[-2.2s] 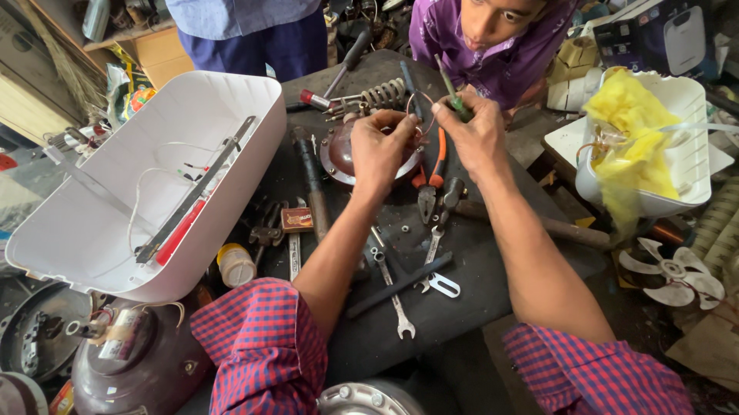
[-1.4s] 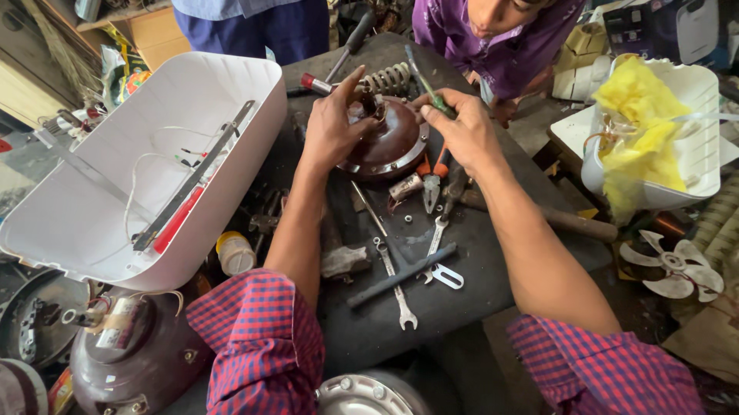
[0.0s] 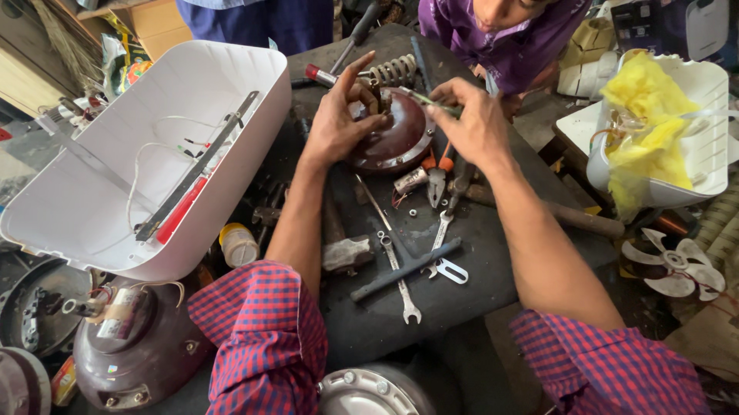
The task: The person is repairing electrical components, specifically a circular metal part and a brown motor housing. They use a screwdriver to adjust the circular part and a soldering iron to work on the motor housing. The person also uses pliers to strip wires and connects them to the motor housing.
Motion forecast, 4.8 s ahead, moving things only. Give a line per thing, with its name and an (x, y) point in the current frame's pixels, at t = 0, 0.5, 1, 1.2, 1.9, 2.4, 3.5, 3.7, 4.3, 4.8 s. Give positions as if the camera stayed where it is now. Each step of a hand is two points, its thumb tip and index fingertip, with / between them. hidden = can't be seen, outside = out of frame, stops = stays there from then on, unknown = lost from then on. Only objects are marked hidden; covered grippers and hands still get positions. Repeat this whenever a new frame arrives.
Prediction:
green-handled screwdriver: (436, 105) (447, 129) hidden hidden hidden hidden hidden hidden hidden hidden
left hand: (383, 126)/(369, 52) (378, 122)/(370, 57) (373, 96)/(347, 40) (374, 98)/(353, 39) (376, 95)/(370, 29) (384, 101)/(383, 34) (391, 103)/(390, 44) (392, 104)/(392, 46) (391, 98)/(392, 42) (397, 83)/(416, 55)
right hand: (432, 109)/(435, 99) (447, 142)/(458, 127) (421, 118)/(424, 102) (401, 118)/(397, 100) (403, 127)/(414, 119) (400, 124)/(405, 113) (399, 109)/(405, 101) (401, 105)/(409, 100) (440, 91)/(437, 82) (490, 228)/(490, 216)

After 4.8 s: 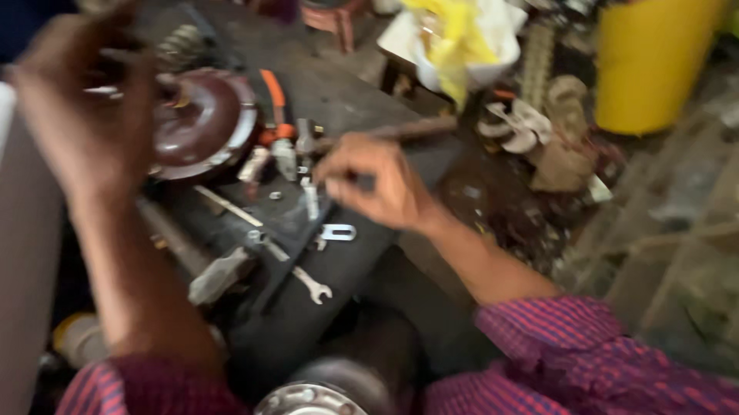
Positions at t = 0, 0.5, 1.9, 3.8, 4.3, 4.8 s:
steel tank with red and blue pipe fittings: (341, 380) (341, 380) (331, 395) hidden hidden hidden
long red wire: hidden hidden hidden (512, 198) (528, 186) (570, 182)
left hand: (137, 81)/(130, 38) (153, 63)/(156, 44) outside unknown
right hand: (334, 190)/(329, 178) outside/(361, 383) outside (521, 192)/(524, 197) (558, 173)/(546, 175) (602, 143)/(583, 142)

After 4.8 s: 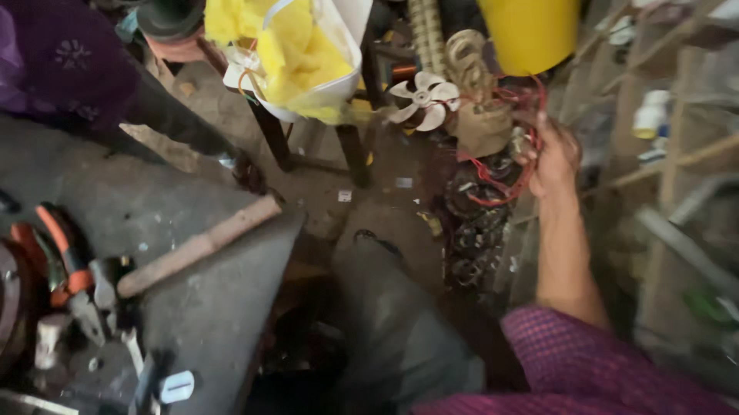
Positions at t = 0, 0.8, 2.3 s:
steel tank with red and blue pipe fittings: hidden (388, 374) outside
long red wire: (517, 167) (579, 221) (489, 232)
right hand: (545, 114)/(523, 115) (682, 206)/(664, 168) (610, 50)/(664, 8)

